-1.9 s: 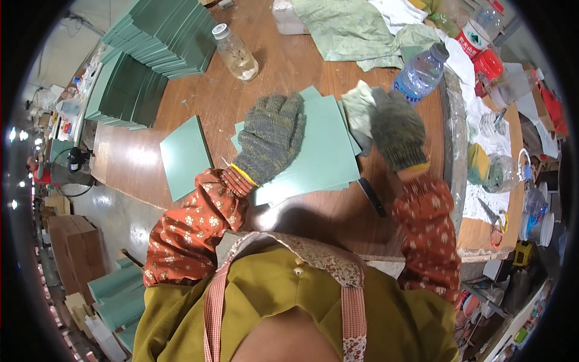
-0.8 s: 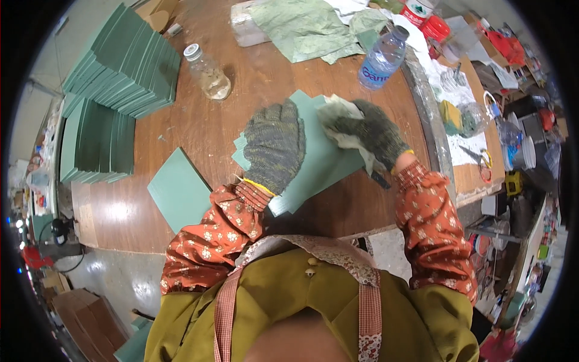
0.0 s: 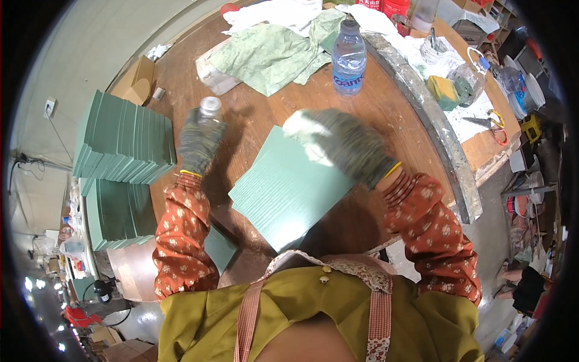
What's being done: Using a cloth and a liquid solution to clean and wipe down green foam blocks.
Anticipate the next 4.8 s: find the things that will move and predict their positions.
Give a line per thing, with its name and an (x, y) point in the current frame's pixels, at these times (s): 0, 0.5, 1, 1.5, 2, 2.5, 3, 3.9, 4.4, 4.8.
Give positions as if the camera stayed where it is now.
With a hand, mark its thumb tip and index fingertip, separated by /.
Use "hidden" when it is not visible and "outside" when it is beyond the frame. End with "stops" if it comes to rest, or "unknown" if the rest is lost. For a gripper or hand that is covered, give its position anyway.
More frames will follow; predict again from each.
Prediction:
crumpled pale green wiping cloth: (306, 134) (360, 116) (355, 115) (303, 160) (286, 165) (273, 149) (291, 143) (363, 82) (232, 190) (300, 123)
small clear bottle with white cap: (209, 118) (275, 127) (297, 147) (205, 123) (186, 132) stops
green foam block: (291, 188) (291, 188) (291, 188) (291, 188) (270, 199) (272, 202) (281, 198) (254, 215) (256, 219) (239, 198)
left hand: (221, 120)/(207, 110) (276, 125)/(282, 103) (306, 152)/(320, 134) (216, 120)/(203, 113) (288, 220)/(237, 199) (289, 216)/(242, 200) (288, 219)/(269, 206) (247, 230)/(242, 218) (266, 230)/(268, 222) (256, 243)/(228, 225)
right hand: (313, 137)/(302, 117) (364, 115)/(362, 98) (358, 117)/(355, 97) (321, 186)/(308, 161) (306, 188)/(294, 165) (290, 160)/(273, 144) (315, 159)/(295, 138) (370, 82)/(368, 55) (252, 200)/(238, 186) (303, 123)/(300, 105)

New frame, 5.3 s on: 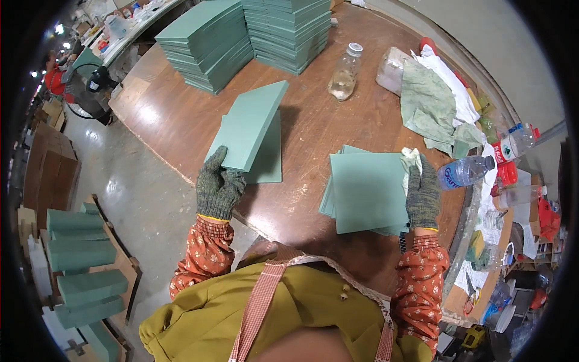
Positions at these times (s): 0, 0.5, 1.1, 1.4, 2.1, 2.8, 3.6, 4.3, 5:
crumpled pale green wiping cloth: (410, 163) (409, 164) (365, 153) (373, 159) (452, 178) (415, 190) (395, 128) (394, 146) (375, 136)
small clear bottle with white cap: (346, 73) (346, 73) (346, 73) (346, 73) (346, 73) (346, 73) (346, 73) (387, 112) (335, 79)
green foam block: (253, 125) (239, 143) (254, 141) stops
green foam block: (369, 192) (369, 192) (355, 194) (334, 192) (358, 184) (371, 198) stops
left hand: (219, 146)/(227, 145) (229, 169)/(235, 167) (315, 185)/(320, 183) (315, 159)/(320, 161) (359, 137)/(357, 131) (342, 149)/(333, 128) (333, 83)/(300, 55) (372, 104)/(390, 91) (344, 96)/(336, 77)
right hand: (414, 169)/(419, 156) (410, 175)/(417, 157) (366, 180)/(369, 156) (364, 180)/(374, 160) (454, 185)/(465, 174) (411, 199)/(425, 180) (411, 126)/(410, 121) (392, 132)/(391, 122) (385, 141)/(392, 127)

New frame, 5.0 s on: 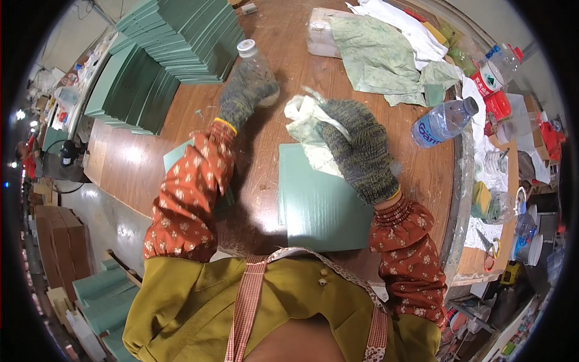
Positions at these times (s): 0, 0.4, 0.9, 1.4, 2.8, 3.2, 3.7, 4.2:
crumpled pale green wiping cloth: (310, 127) (287, 157) (274, 156) (303, 143) (293, 149) (380, 135) (387, 172) (303, 144)
green foam block: (326, 199) (326, 199) (326, 199) (326, 199) (326, 199) (329, 187) (327, 181) (338, 187)
left hand: (277, 86)/(265, 68) (322, 239)/(338, 227) (315, 243)/(334, 227) (318, 241)/(337, 225) (326, 246)/(345, 226) (324, 239)/(341, 224) (278, 174)/(282, 158) (291, 207)/(288, 198)
right hand: (325, 128)/(328, 108) (301, 170)/(293, 153) (288, 168)/(284, 153) (315, 167)/(310, 150) (305, 167)/(290, 150) (388, 137)/(383, 123) (375, 190)/(381, 163) (312, 176)/(308, 153)

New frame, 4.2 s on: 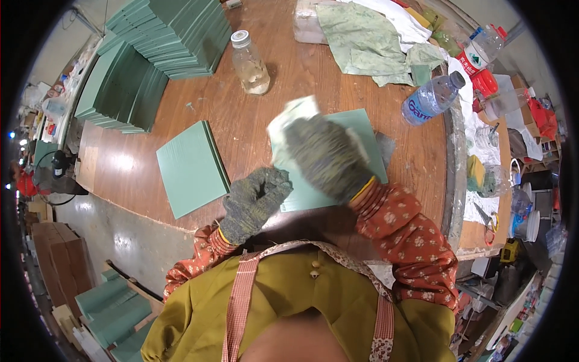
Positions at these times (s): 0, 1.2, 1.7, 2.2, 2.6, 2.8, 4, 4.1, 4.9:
crumpled pale green wiping cloth: (291, 125) (312, 179) (425, 159) (371, 137) (379, 131) (407, 163) (363, 155) (367, 147) (374, 145)
small clear bottle with white cap: (250, 64) (250, 64) (250, 64) (346, 86) (343, 77) (260, 44) (239, 63) stops
left hand: (285, 189)/(281, 180) (304, 136)/(311, 120) (255, 71)/(231, 50) (321, 84)/(338, 53) (324, 86)/(328, 49) (278, 64)/(262, 48) (344, 123)/(342, 104) (345, 122)/(343, 104) (348, 122)/(348, 104)
right hand: (303, 156)/(297, 134) (281, 216)/(272, 207) (445, 152)/(439, 147) (384, 129)/(379, 114) (394, 136)/(404, 115) (395, 173)/(411, 163) (352, 176)/(359, 161) (355, 172)/(362, 156) (372, 160)/(377, 139)

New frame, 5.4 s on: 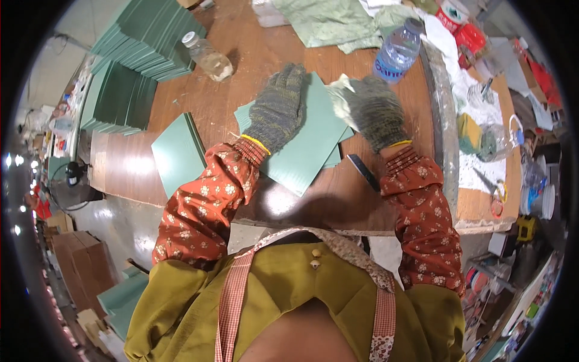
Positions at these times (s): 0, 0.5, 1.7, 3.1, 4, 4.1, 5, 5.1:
crumpled pale green wiping cloth: (343, 100) (297, 98) (351, 63) (298, 108) (316, 127) (281, 129) (218, 159) (217, 164)
green foam block: (300, 136) (300, 136) (291, 132) (266, 132) (276, 109) (279, 117) (287, 125) (291, 126)
left hand: (301, 99)/(299, 70) (288, 125)/(280, 100) (291, 188)/(283, 156) (240, 110)/(245, 122) (317, 152)/(302, 125) (283, 147)/(263, 124) (205, 168)/(205, 157) (205, 171)/(204, 161)
right hand: (347, 102)/(348, 93) (297, 105)/(296, 91) (356, 53)/(347, 38) (310, 112)/(297, 99) (291, 87)/(289, 66) (284, 95)/(280, 76) (288, 92)/(295, 69) (271, 83)/(275, 54)

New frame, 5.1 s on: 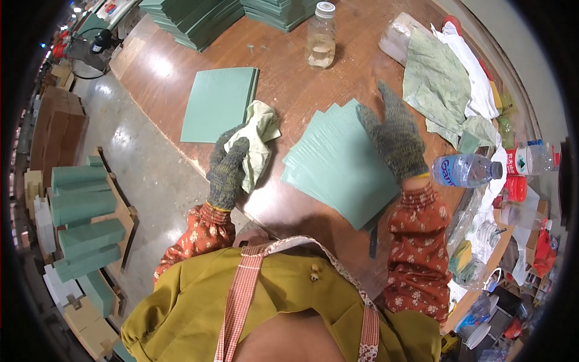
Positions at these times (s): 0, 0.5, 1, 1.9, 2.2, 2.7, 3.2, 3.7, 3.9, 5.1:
crumpled pale green wiping cloth: (256, 140) (235, 133) (274, 135) (249, 135) (247, 138) (272, 136) (299, 136) (349, 108) (292, 83) (333, 120)
water bottle with blue label: (466, 171) (466, 171) (466, 171) (466, 171) (466, 169) (424, 165) (418, 154) (464, 141) (466, 165) (464, 178)
green foam block: (351, 163) (351, 163) (351, 163) (351, 163) (351, 163) (351, 163) (351, 163) (351, 163) (351, 163) (331, 178)
left hand: (242, 140)/(245, 127) (219, 134)/(222, 123) (279, 157)/(268, 129) (231, 129)/(236, 118) (226, 137)/(231, 125) (257, 139)/(259, 121) (279, 136)/(292, 128) (318, 89)/(360, 93) (279, 90)/(278, 62) (309, 140)/(331, 129)
right hand: (362, 110)/(381, 86) (367, 96)/(386, 71) (444, 190)/(455, 183) (484, 183)/(483, 176) (466, 153)/(494, 166) (417, 162)/(439, 132) (329, 154)/(311, 123) (481, 137)/(483, 113) (463, 151)/(489, 151) (357, 127)/(371, 111)

